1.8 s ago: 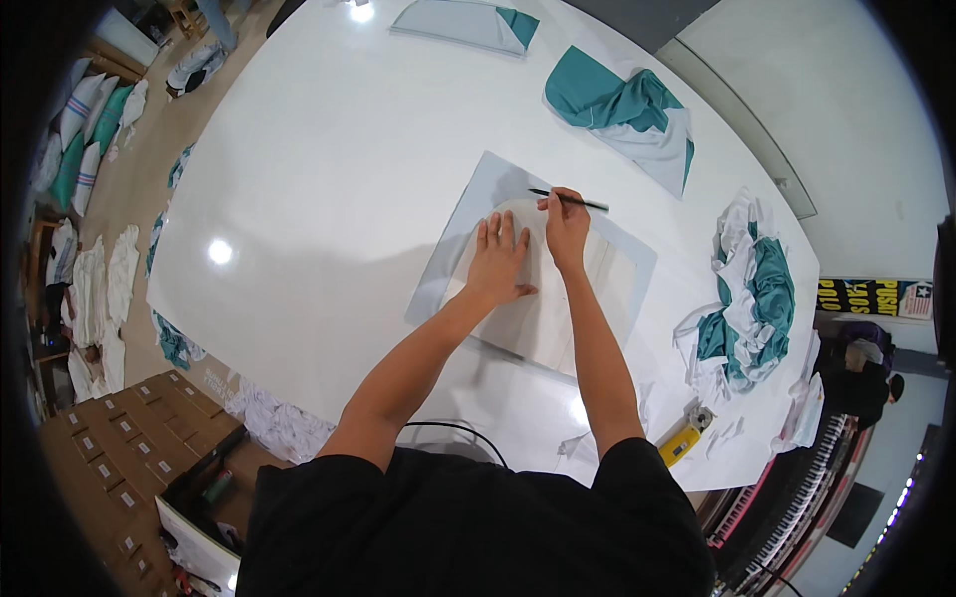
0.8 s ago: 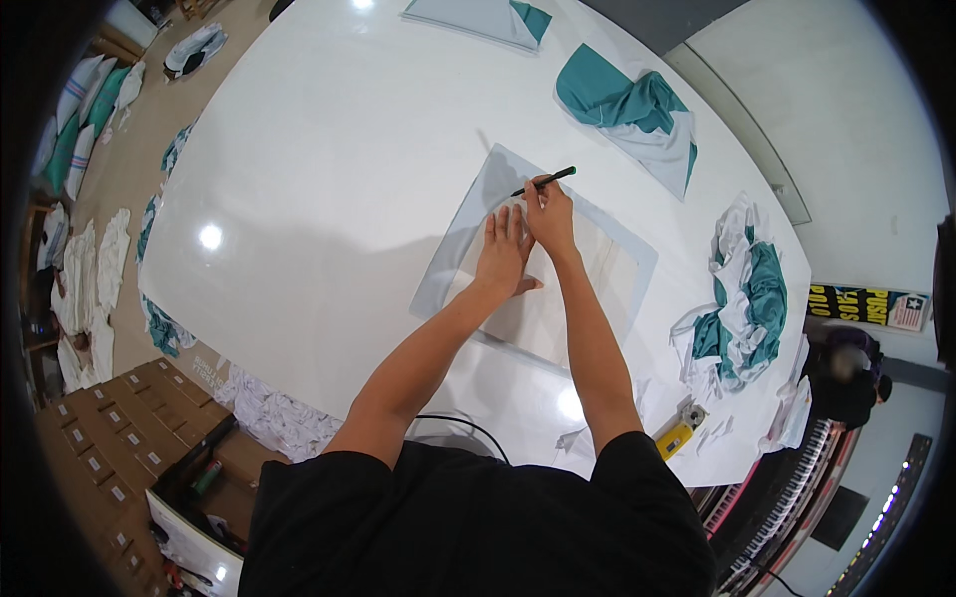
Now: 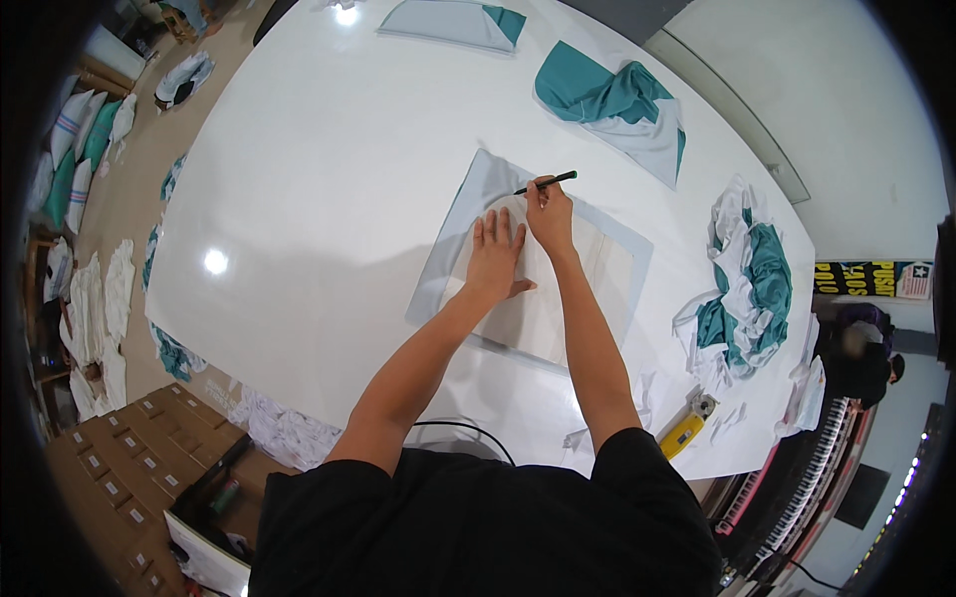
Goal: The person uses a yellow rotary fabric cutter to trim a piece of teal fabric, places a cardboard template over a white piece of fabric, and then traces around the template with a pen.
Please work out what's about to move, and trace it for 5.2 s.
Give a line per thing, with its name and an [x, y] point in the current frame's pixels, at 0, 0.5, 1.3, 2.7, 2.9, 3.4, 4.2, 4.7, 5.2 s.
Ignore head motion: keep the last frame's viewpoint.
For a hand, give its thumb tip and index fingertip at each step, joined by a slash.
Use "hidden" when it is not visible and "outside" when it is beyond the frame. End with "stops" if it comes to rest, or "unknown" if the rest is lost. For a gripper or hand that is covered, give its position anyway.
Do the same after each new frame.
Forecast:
black and green pen: [545, 182] [562, 189] [580, 206] [602, 228] [607, 234] [618, 241] [630, 248] [622, 242] [630, 249]
right hand: [533, 185]/[536, 184] [547, 189]/[548, 190] [566, 201]/[566, 202] [592, 222]/[591, 221] [596, 226]/[594, 225] [608, 236]/[607, 234] [622, 243]/[620, 240] [614, 235]/[613, 233] [623, 243]/[620, 242]

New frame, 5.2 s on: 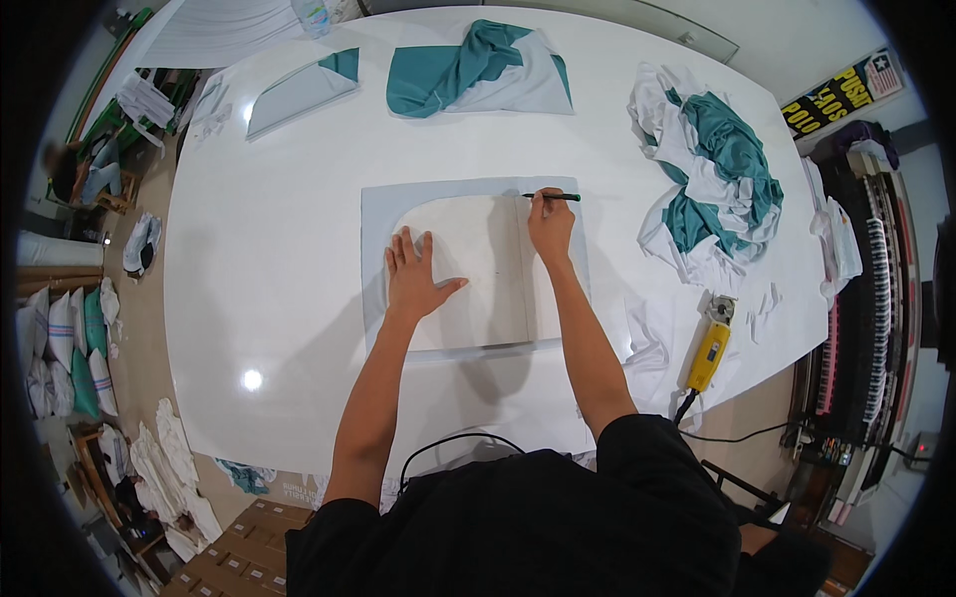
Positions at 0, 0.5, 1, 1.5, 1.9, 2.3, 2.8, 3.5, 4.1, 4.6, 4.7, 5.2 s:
black and green pen: [551, 196] [570, 199] [582, 202] [586, 204] [557, 242] [543, 249] [541, 248] [575, 181] [572, 184] [578, 185] [578, 186] [577, 196]
right hand: [540, 194]/[539, 194] [557, 197]/[557, 198] [570, 198]/[569, 200] [574, 200]/[574, 201] [553, 239]/[555, 226] [535, 254]/[542, 239] [533, 252]/[537, 233] [564, 181]/[558, 187] [562, 184]/[559, 192] [566, 186]/[564, 196] [567, 187]/[565, 197] [568, 196]/[563, 194]

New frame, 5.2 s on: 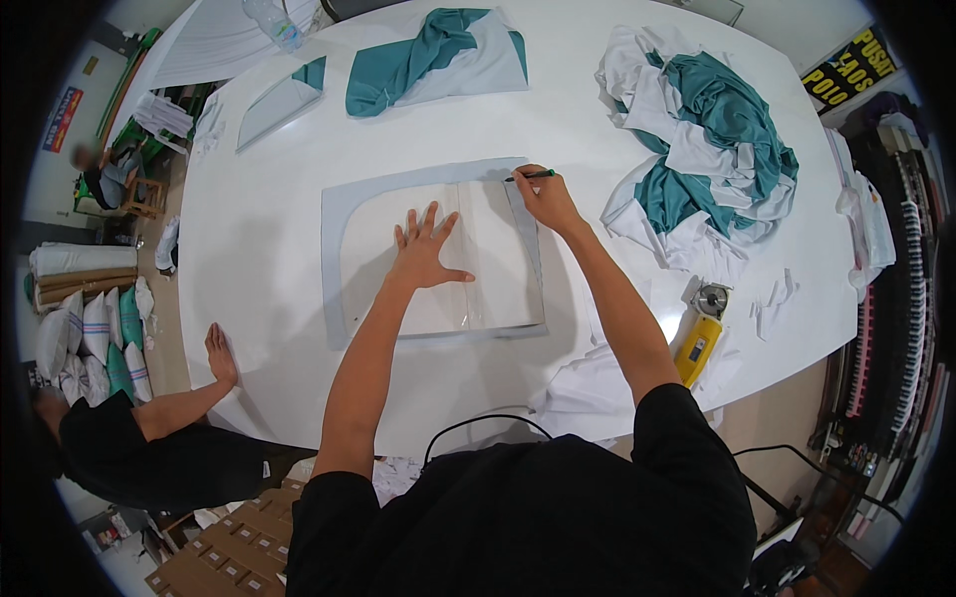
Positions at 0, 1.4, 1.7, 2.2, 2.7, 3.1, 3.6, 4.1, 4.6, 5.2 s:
black and green pen: [530, 176] [532, 217] [533, 226] [543, 248] [557, 279] [562, 303] [567, 327] [588, 350] [583, 360] [581, 357]
right hand: [517, 176]/[516, 175] [522, 215]/[519, 208] [523, 223]/[521, 216] [533, 245]/[530, 237] [545, 273]/[543, 266] [554, 296]/[550, 286] [557, 322]/[555, 311] [577, 346]/[575, 330] [578, 360]/[581, 341] [575, 360]/[581, 339]

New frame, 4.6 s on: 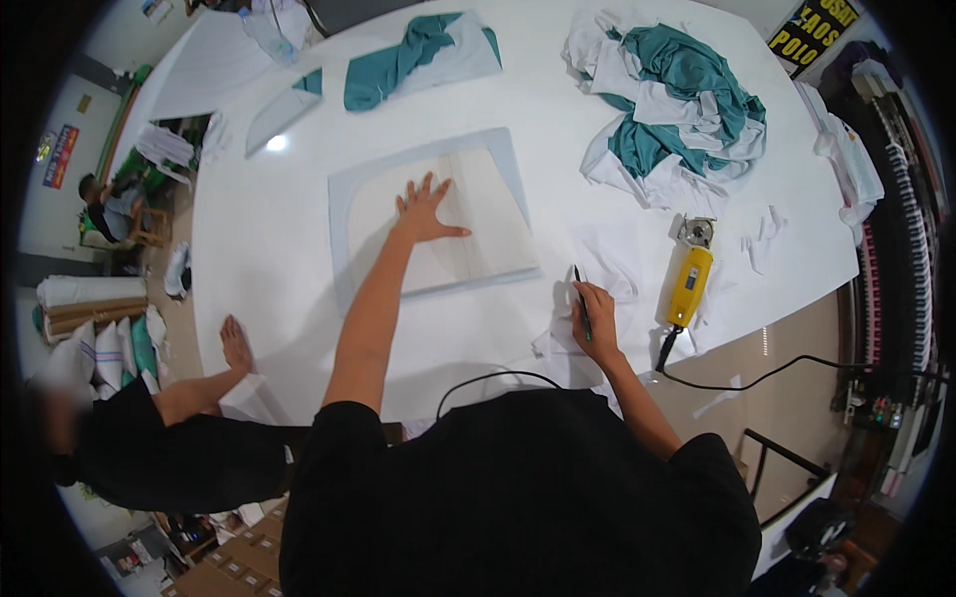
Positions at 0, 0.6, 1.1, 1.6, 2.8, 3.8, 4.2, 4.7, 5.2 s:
black and green pen: [583, 303] [580, 301] [579, 299] [591, 292] [410, 282] [415, 292] [407, 271] [406, 286] [412, 298]
cardboard template: [436, 222] [436, 222] [436, 222] [436, 222] [436, 222] [428, 227] [426, 219] [423, 234] [425, 241]
right hand: [578, 305]/[578, 284] [575, 306]/[577, 282] [577, 304]/[579, 280] [584, 292]/[587, 273] [410, 289]/[399, 277] [420, 296]/[405, 282] [413, 277]/[393, 259] [413, 288]/[388, 271] [420, 305]/[398, 288]

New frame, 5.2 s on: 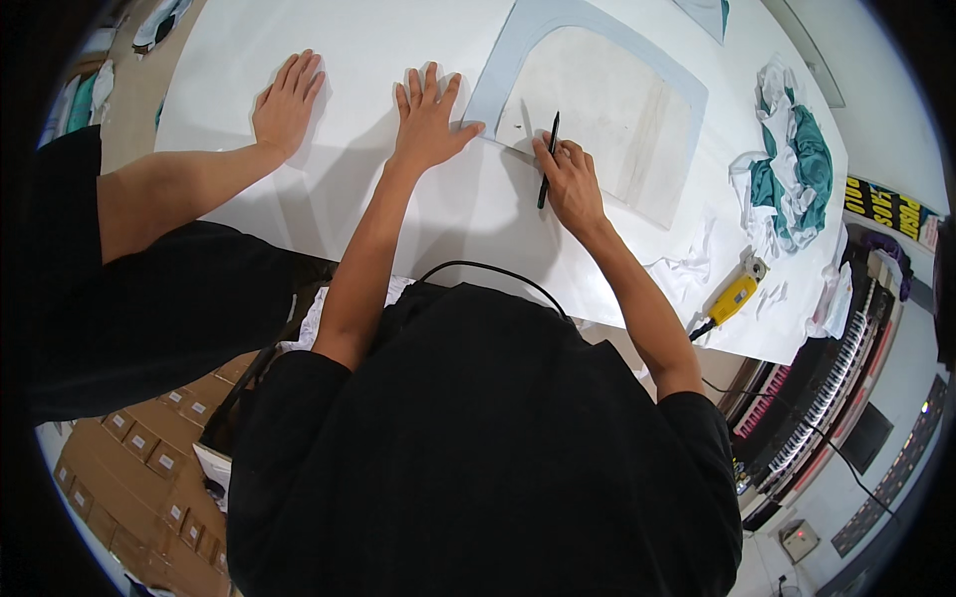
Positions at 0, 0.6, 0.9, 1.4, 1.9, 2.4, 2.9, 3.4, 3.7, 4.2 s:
black and green pen: [548, 160] [547, 164] [546, 164] [560, 159] [542, 137] [539, 136] [537, 140] stops
right hand: [551, 171]/[540, 140] [554, 176]/[540, 142] [552, 175]/[540, 142] [543, 144]/[539, 126] [528, 126]/[521, 127] [526, 127]/[520, 126] [522, 132]/[520, 131] stops

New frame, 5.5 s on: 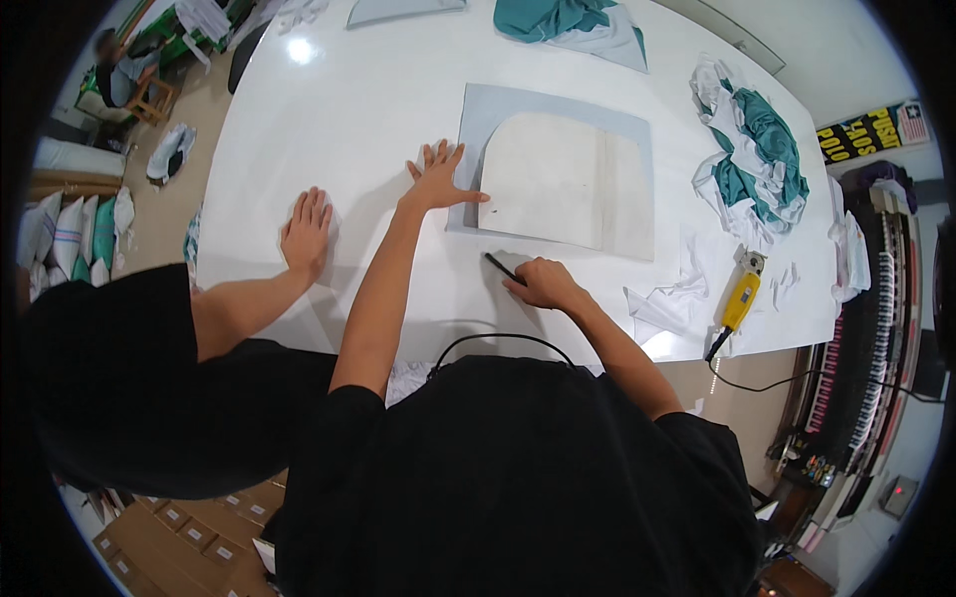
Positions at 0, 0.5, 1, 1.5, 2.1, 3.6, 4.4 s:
black and green pen: [512, 276] [495, 302] [501, 288] [484, 286] [405, 270] [426, 277] [585, 267]
cardboard template: [563, 181] [568, 184] [570, 177] [622, 106] [671, 176] [683, 163] [768, 171]
left hand: [487, 204]/[458, 148] [461, 243]/[455, 225] [471, 302]/[479, 289] [461, 293]/[463, 284] [403, 287]/[403, 290] [442, 292]/[447, 294] [584, 288]/[581, 284]
right hand: [508, 283]/[529, 288] [522, 243]/[525, 224] [540, 225]/[530, 203] [673, 136]/[673, 109] [734, 206]/[730, 196] [713, 217]/[712, 206] [601, 254]/[579, 256]

